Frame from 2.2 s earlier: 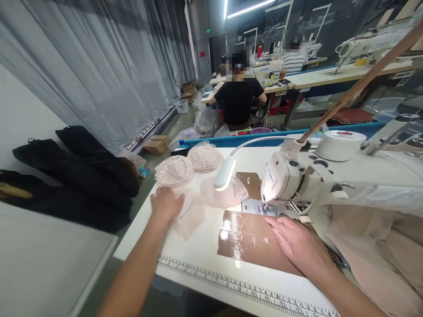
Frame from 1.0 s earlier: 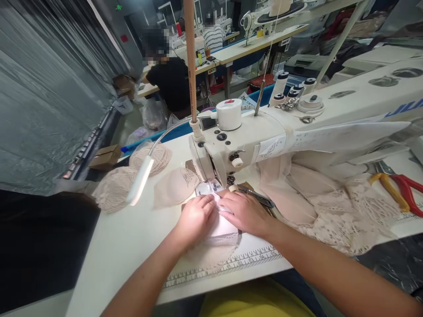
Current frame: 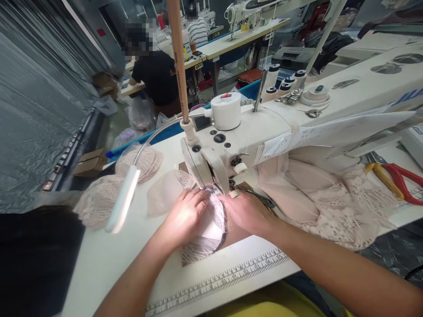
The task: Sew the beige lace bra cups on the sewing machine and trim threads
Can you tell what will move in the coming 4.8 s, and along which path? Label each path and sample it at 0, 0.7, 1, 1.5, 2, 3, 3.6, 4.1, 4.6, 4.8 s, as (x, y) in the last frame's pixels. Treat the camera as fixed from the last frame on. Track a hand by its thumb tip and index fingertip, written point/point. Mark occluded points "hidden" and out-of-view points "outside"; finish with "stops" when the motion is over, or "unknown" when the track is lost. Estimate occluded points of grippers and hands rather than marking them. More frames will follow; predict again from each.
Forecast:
beige lace bra cup: (206, 227) (205, 224) (203, 222) (202, 224) (200, 223) (198, 214) (195, 207) (197, 204) stops
left hand: (205, 211)/(212, 203) (209, 214)/(212, 203) (207, 211)/(214, 202) (208, 215)/(218, 205) (208, 210)/(217, 200) (207, 211)/(210, 197) (210, 214)/(215, 202) (212, 213)/(215, 199) (211, 217)/(216, 204) (210, 219)/(215, 207)
right hand: (227, 201)/(220, 202) (226, 205)/(219, 208) (228, 201)/(215, 198) (226, 204)/(215, 203) (226, 201)/(216, 199) (226, 202)/(215, 199) (224, 204)/(217, 204) (226, 203)/(218, 201) (229, 208)/(220, 210) (229, 212)/(221, 216)

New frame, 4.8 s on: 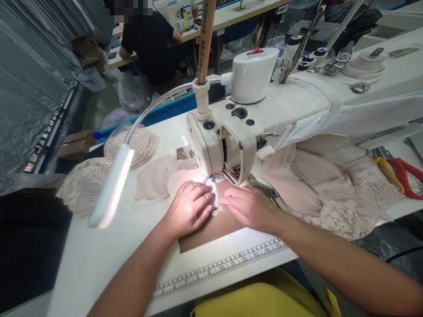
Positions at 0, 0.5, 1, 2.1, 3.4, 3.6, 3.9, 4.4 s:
beige lace bra cup: (196, 188) (195, 188) (194, 189) (195, 187) (186, 178) (185, 177) (183, 175) (184, 181)
left hand: (211, 207)/(216, 196) (209, 204)/(206, 208) (210, 208)/(214, 207) (211, 200)/(214, 191) (207, 192)/(212, 186) (207, 192)/(209, 187) (207, 192)/(209, 186) (210, 197)/(204, 182)
right hand: (231, 201)/(221, 204) (229, 211)/(219, 213) (223, 217)/(219, 215) (228, 209)/(223, 211) (229, 192)/(219, 191) stops

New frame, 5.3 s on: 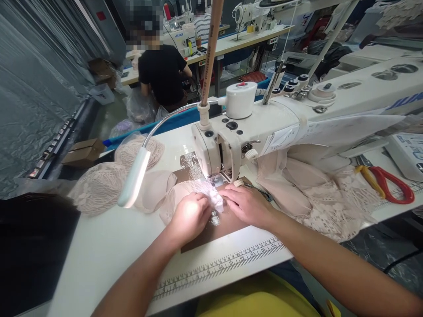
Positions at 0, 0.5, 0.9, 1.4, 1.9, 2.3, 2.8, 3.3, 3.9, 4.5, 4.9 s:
beige lace bra cup: (190, 195) (189, 197) (190, 196) (188, 190) (184, 187) (182, 185) (177, 186) (217, 244) (210, 241) (211, 246) (211, 252)
small metal thread snips: (260, 193) (260, 193) (260, 193) (260, 193) (260, 193) (260, 193) (252, 187) (244, 181) (230, 201) (222, 211) (219, 213)
left hand: (211, 206)/(210, 211) (214, 208)/(216, 202) (214, 206)/(215, 192) (212, 205)/(214, 191) (204, 200)/(211, 192) (201, 195)/(208, 186) (200, 194)/(202, 183) (210, 242)/(216, 220) (205, 214)/(202, 214) (207, 219)/(212, 214) (210, 222)/(213, 220)
right hand: (230, 198)/(219, 195) (224, 206)/(228, 212) (224, 204)/(225, 210) (223, 201)/(226, 207) (230, 203)/(221, 203) (226, 198)/(217, 196) (229, 195)/(219, 189) (256, 192)/(245, 186) (230, 203)/(219, 196) (215, 216)/(212, 212) (213, 216)/(210, 215)

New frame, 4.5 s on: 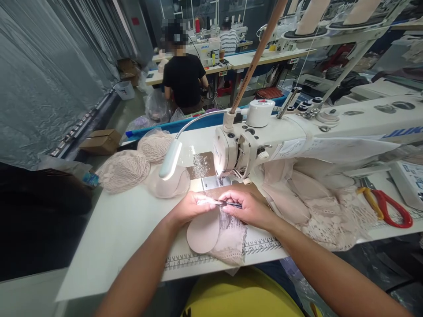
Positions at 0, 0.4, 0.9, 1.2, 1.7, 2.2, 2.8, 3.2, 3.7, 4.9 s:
beige lace bra cup: (217, 231) (217, 234) (217, 238) (217, 241) (226, 242) (220, 255) (220, 255) (219, 253) (217, 251) (249, 244)
beige lace bra cup: (169, 181) (169, 181) (169, 181) (169, 181) (169, 181) (169, 181) (169, 181) (169, 181) (173, 187) (194, 231)
small metal thread snips: (229, 203) (227, 204) (225, 204) (222, 206) (234, 203) (235, 210) (227, 212) (224, 211) (223, 215) (220, 206)
left hand: (216, 207)/(220, 206) (218, 210)/(220, 210) (220, 211)/(215, 217) (218, 211)/(222, 212) (200, 221)/(202, 219) (213, 218)/(213, 218) (217, 215)/(221, 217) (217, 217)/(214, 225) (190, 194)/(187, 191) (200, 211)/(202, 196)
right hand: (223, 207)/(220, 204) (222, 207)/(218, 206) (219, 206)/(216, 207) (218, 209)/(214, 199) (232, 212)/(233, 215) (232, 214)/(228, 212) (221, 216)/(217, 215) (218, 213)/(216, 213) (215, 219)/(210, 209) (213, 211)/(217, 215)

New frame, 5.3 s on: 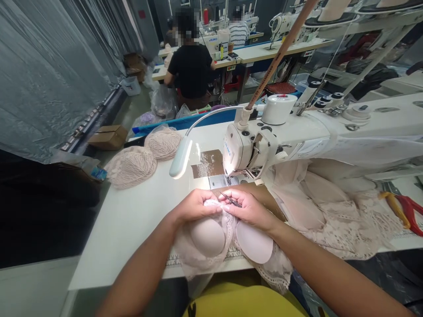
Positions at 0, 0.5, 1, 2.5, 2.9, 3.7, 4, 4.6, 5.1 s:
beige lace bra cup: (206, 238) (209, 234) (210, 233) (209, 225) (213, 226) (215, 224) (212, 221) (215, 224) (228, 207)
small metal thread snips: (231, 200) (233, 203) (229, 200) (231, 202) (227, 202) (234, 194) (238, 196) (232, 197) (241, 194)
left hand: (222, 210)/(218, 209) (222, 208)/(218, 213) (224, 209)/(217, 214) (219, 204)/(217, 207) (223, 206)/(218, 211) (221, 208)/(219, 209) (219, 203)/(219, 206) (224, 206)/(225, 209) (213, 184)/(211, 187)
right hand: (223, 205)/(220, 200) (228, 206)/(224, 203) (225, 200)/(223, 202) (225, 205)/(221, 201) (222, 203)/(222, 204) (225, 195)/(225, 199) (230, 200)/(226, 198) (223, 204)/(225, 202) (243, 198)/(239, 201)

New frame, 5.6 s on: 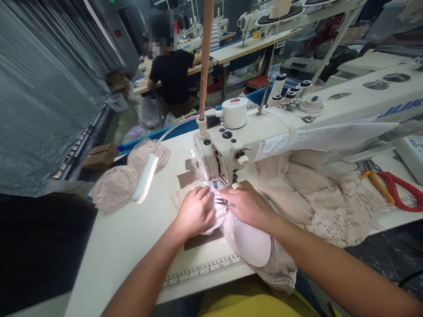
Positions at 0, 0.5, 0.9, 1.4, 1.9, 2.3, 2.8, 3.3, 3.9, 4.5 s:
beige lace bra cup: (257, 247) (257, 247) (257, 247) (257, 247) (257, 247) (251, 248) (248, 251) hidden hidden (294, 246)
beige lace bra cup: (202, 208) (205, 198) (203, 197) (204, 192) (209, 198) (192, 201) (160, 240) (68, 225) (99, 194) (116, 210)
small metal thread snips: (225, 203) (223, 203) (222, 204) (223, 202) (231, 197) (257, 217) (252, 216) (152, 181) (197, 208) (294, 221)
left hand: (214, 210)/(214, 193) (207, 204)/(212, 186) (206, 202)/(213, 187) (207, 199)/(215, 190) (203, 197)/(208, 185) (193, 196)/(197, 187) (157, 228)/(159, 224) (85, 221)/(87, 220) (129, 194)/(120, 180) (262, 231)/(262, 219)
right hand: (230, 204)/(218, 198) (229, 204)/(217, 194) (227, 204)/(218, 195) (225, 204)/(219, 197) (231, 206)/(228, 197) (265, 231)/(261, 220) (250, 224)/(249, 219) (145, 185)/(144, 185) (201, 211)/(195, 213) (285, 222)/(285, 226)

